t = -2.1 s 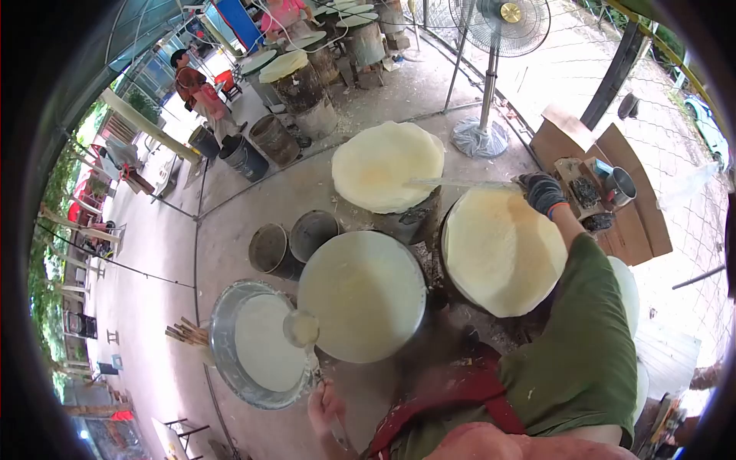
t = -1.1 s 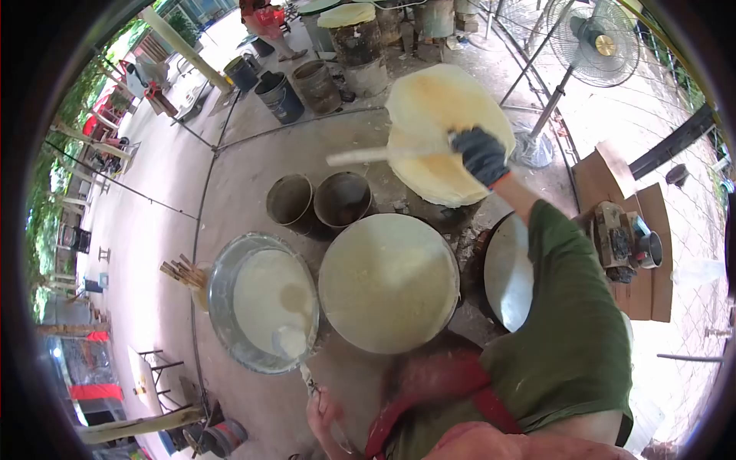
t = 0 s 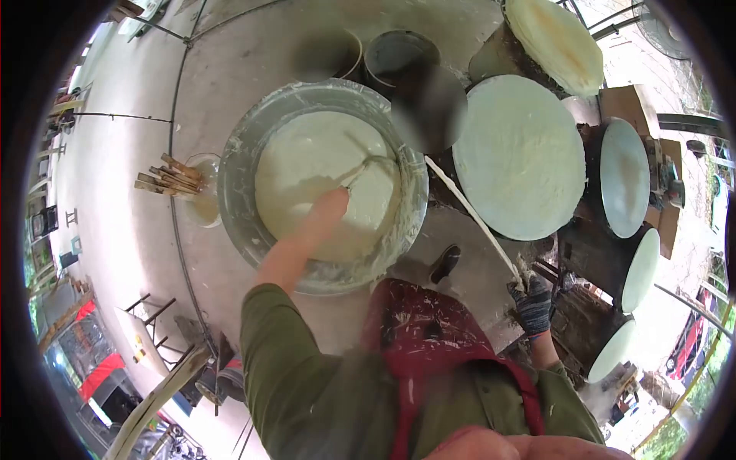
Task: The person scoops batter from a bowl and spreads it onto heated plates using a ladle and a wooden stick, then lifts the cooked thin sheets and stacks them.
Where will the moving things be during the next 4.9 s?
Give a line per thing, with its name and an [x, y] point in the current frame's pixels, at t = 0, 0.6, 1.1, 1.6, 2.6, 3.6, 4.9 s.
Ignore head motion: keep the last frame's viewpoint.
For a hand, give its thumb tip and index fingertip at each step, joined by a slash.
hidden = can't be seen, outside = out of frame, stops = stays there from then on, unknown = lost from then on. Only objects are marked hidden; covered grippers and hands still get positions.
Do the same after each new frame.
metal ladle: [352, 178] [390, 315] [261, 444] [234, 325] [685, 223] [644, 165] [623, 189]
flat wooden stick: [474, 219] [432, 315] [495, 308] [514, 273] [661, 234] [648, 188] [646, 171]
left hand: [345, 201]/[342, 200] [383, 332]/[395, 342] [276, 448]/[295, 448] [244, 345]/[265, 358] [683, 228]/[677, 236] [641, 186]/[635, 186] [622, 217]/[620, 224]
right hand: [514, 286]/[522, 261] [469, 365]/[466, 359] [503, 362]/[504, 353] [507, 333]/[506, 323] [644, 271]/[643, 266] [644, 226]/[641, 223] [650, 206]/[645, 199]

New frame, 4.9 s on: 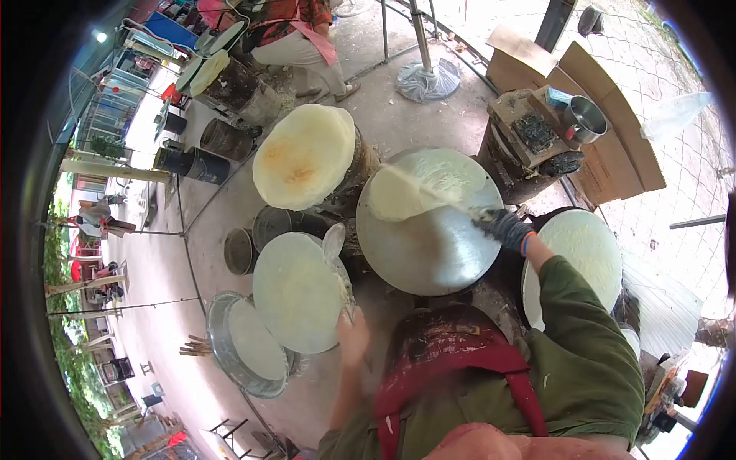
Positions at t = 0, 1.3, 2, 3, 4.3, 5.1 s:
metal ladle: [343, 282] [378, 305] [294, 321] [356, 324] [428, 245] [377, 294]
flat wooden stick: [435, 192] [448, 258] [425, 267] [457, 287] [476, 268] [448, 270]
left hand: [355, 308]/[355, 317] [368, 328]/[365, 324] [303, 345]/[305, 342] [371, 351]/[371, 352] [433, 256]/[431, 264] [368, 304]/[379, 314]
right hand: [474, 225]/[471, 217] [463, 318]/[452, 313] [407, 303]/[402, 304] [481, 307]/[486, 301] [478, 306]/[476, 303] [466, 307]/[471, 301]

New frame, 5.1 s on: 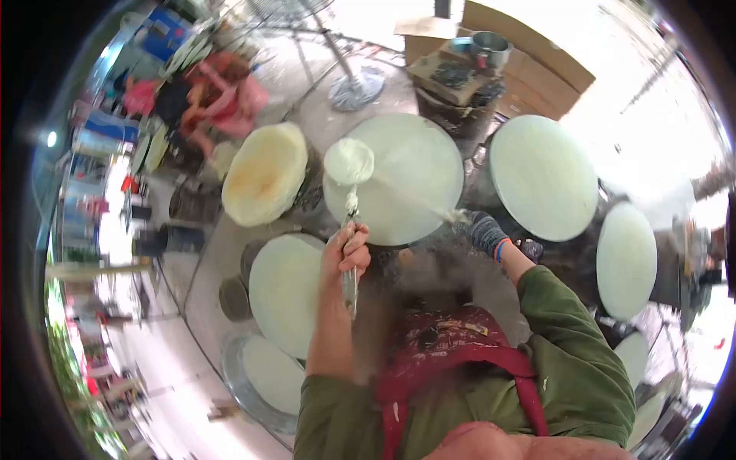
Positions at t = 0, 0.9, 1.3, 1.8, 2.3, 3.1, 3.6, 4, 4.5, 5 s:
metal ladle: [351, 207] outside outside outside [594, 436] [578, 453] [569, 458] [559, 448] [576, 447] outside
flat wooden stick: [420, 200] outside outside outside outside outside outside outside outside outside
left hand: [347, 222]/[359, 226] outside outside outside [578, 442]/[576, 438] outside outside [545, 456]/[543, 456] [561, 452]/[562, 448] outside
right hand: [452, 226]/[456, 222] outside outside outside outside outside outside outside outside outside

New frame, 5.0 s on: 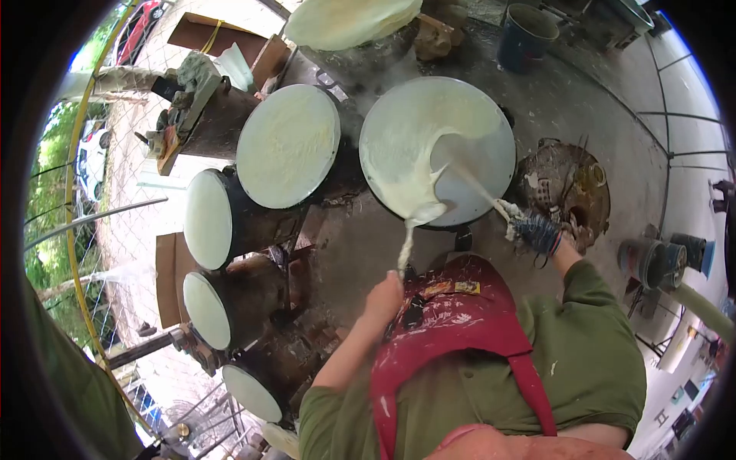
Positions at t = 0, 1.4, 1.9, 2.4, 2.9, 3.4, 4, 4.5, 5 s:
metal ladle: [406, 247] [356, 301] [377, 298] [381, 294] [414, 219] [442, 181] [382, 246] [236, 368] [267, 445]
flat wooden stick: [477, 187] [469, 196] [488, 158] [514, 154] [495, 172] [471, 192] [487, 180] [352, 274] [257, 387]
left hand: [398, 280]/[392, 282] [379, 318]/[381, 320] [395, 316]/[399, 318] [402, 313]/[406, 315] [425, 243]/[428, 251] [450, 197]/[450, 201] [381, 276]/[400, 279] [250, 384]/[254, 384] [278, 451]/[274, 446]
right hand: [508, 225]/[499, 217] [488, 238]/[493, 234] [520, 198]/[521, 194] [523, 209]/[524, 199] [521, 207]/[517, 201] [480, 247]/[477, 247] [501, 221]/[499, 215] [410, 297]/[407, 281] [259, 372]/[255, 365]

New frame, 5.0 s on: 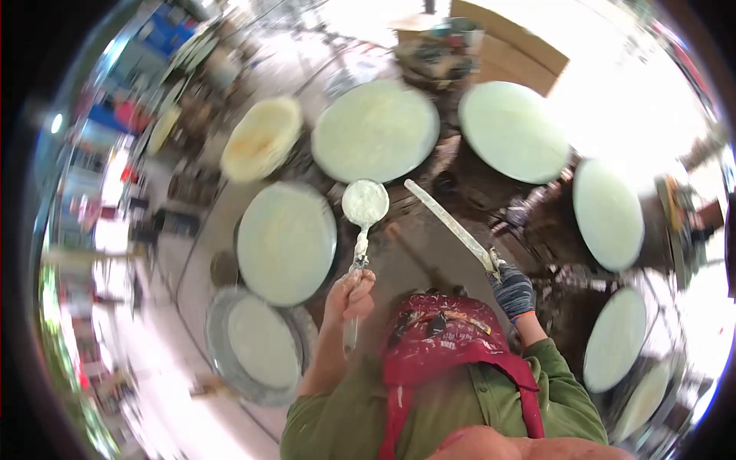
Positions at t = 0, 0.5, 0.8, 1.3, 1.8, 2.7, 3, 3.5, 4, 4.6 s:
metal ladle: [361, 246] [288, 380] [281, 406] [240, 394] [231, 386] [231, 385] [230, 369] [236, 366] [236, 368] [246, 405]
flat wooden stick: [450, 225] [343, 205] [294, 193] [249, 182] [216, 220] [167, 209] [159, 147] [229, 188] [241, 180] [334, 237]
thin round pale sheet: [286, 243] [286, 243] [286, 243] [287, 241] [280, 245] [249, 233] [232, 143] [262, 140] stops
small wooden-handled scraper: [396, 232] [396, 232] [396, 232] hidden hidden hidden hidden hidden hidden [393, 261]
left hand: [351, 272]/[370, 276] [300, 397]/[305, 389] [293, 422]/[295, 413] [249, 411]/[251, 402] [241, 403]/[240, 394] [237, 396]/[241, 391] [237, 382]/[239, 375] [242, 380]/[244, 371] [240, 384]/[242, 377] [252, 419]/[256, 415]
right hand: [493, 275]/[498, 262] [394, 210]/[389, 201] [323, 205]/[330, 199] [283, 198]/[284, 170] [257, 204]/[251, 195] [196, 216]/[190, 203] [177, 131]/[170, 125] [250, 160]/[248, 158] [271, 186]/[269, 178] [323, 283]/[326, 279]

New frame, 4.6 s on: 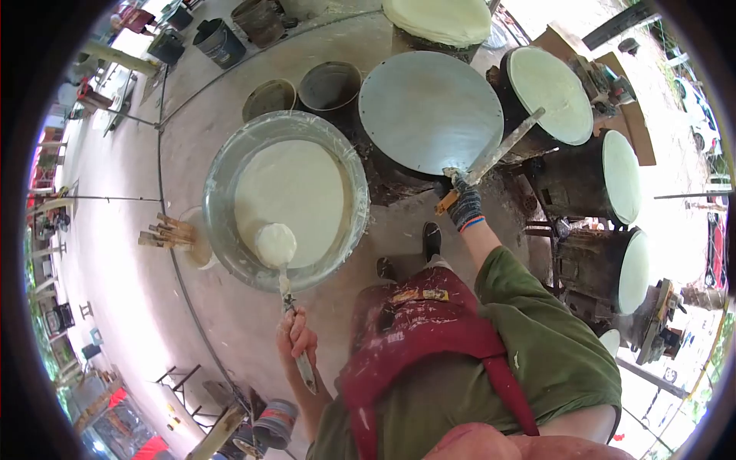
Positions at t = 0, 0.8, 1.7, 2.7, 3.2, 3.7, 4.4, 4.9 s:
metal ladle: [285, 287] [279, 313] [287, 282] [232, 262] [313, 209] [308, 287] [159, 283] [302, 107]
flat wooden stick: [506, 145] [539, 82] [463, 156] [330, 101] [387, 234] [353, 302] [373, 275] [467, 176]
round metal griddle plate: [430, 113] [428, 84] [430, 113] stops
small wooden-handled scraper: [449, 199] [474, 155] hidden hidden hidden hidden hidden hidden
left hand: [285, 315]/[299, 310] [284, 335]/[296, 330] [281, 313]/[293, 306] [233, 283]/[239, 288] [299, 230]/[299, 230] [305, 302]/[311, 310] [153, 286]/[164, 286] [289, 117]/[302, 128]
right hand: [454, 176]/[456, 174] [473, 114]/[471, 112] [476, 205]/[478, 199] [348, 162]/[354, 152] [393, 292]/[413, 277] [385, 358]/[386, 349] [407, 351]/[408, 334] [474, 258]/[475, 249]

